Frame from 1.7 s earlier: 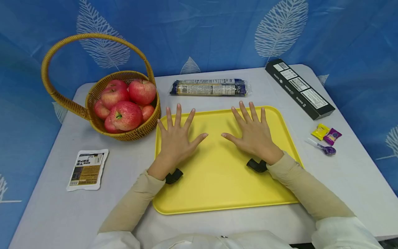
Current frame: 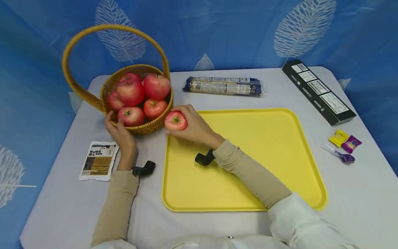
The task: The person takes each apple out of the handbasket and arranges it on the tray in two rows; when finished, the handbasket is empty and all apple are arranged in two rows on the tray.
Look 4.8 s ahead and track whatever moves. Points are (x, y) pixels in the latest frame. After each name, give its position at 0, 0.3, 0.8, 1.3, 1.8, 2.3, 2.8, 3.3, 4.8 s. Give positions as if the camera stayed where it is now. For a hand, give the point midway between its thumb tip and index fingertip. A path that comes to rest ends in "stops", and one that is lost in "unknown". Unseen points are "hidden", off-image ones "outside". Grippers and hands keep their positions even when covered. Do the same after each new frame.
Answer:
red apple: (157, 86) (157, 86) (157, 86) (151, 84) (164, 92) (212, 118) stops
red apple: (131, 91) (131, 91) (131, 91) (131, 91) (131, 91) (131, 91) (131, 91) (131, 91) (259, 115)
right hand: (168, 120) (171, 119) (158, 78) (147, 79) (159, 92) (207, 122) (203, 112) (143, 91) (255, 120)

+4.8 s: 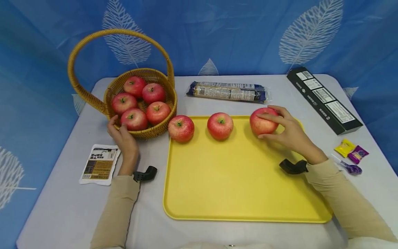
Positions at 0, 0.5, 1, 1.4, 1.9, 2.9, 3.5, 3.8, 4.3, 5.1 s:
red apple: (264, 122) (265, 130) stops
red apple: (159, 113) (159, 113) (159, 113) (155, 113) (157, 98) (299, 133) stops
red apple: (134, 120) (134, 120) (134, 120) (134, 120) (134, 120) (134, 120) (134, 120) (134, 120) (132, 120) (145, 124)
right hand: (260, 126) (261, 132) (199, 98) (149, 107) (155, 99) (295, 131) (169, 94) (138, 105) (129, 117) (142, 126)

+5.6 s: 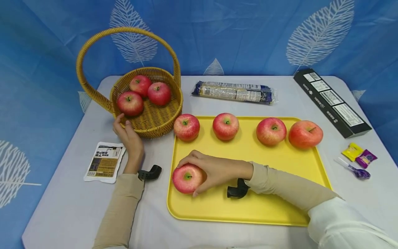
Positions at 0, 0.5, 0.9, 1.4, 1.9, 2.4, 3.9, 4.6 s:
red apple: (159, 93) (159, 93) (159, 93) (159, 93) (159, 93) (155, 94) (235, 173) (232, 173)
right hand: (186, 182) (183, 184) (177, 143) (164, 76) (155, 71) (150, 90) (233, 184) (228, 154)

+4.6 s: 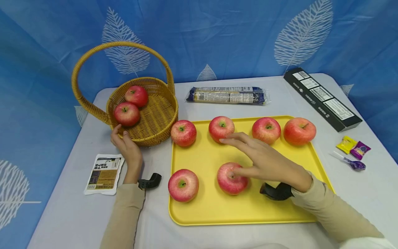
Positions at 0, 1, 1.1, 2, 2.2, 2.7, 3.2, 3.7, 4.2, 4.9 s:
red apple: (127, 114) (127, 114) (127, 114) (129, 120) (132, 122) (208, 113) (281, 175) (278, 168) stops
right hand: (224, 157) (132, 91) (131, 94) (129, 113) (128, 112) (206, 113) (282, 175) (263, 119) (156, 75) (132, 86)

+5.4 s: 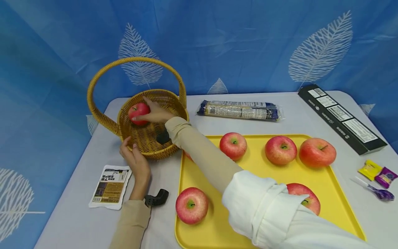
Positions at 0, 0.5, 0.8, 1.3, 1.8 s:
red apple: (139, 113) (138, 131) (147, 127) (280, 148) (343, 206)
right hand: (139, 107) (132, 125) (139, 123) (274, 149) (342, 204)

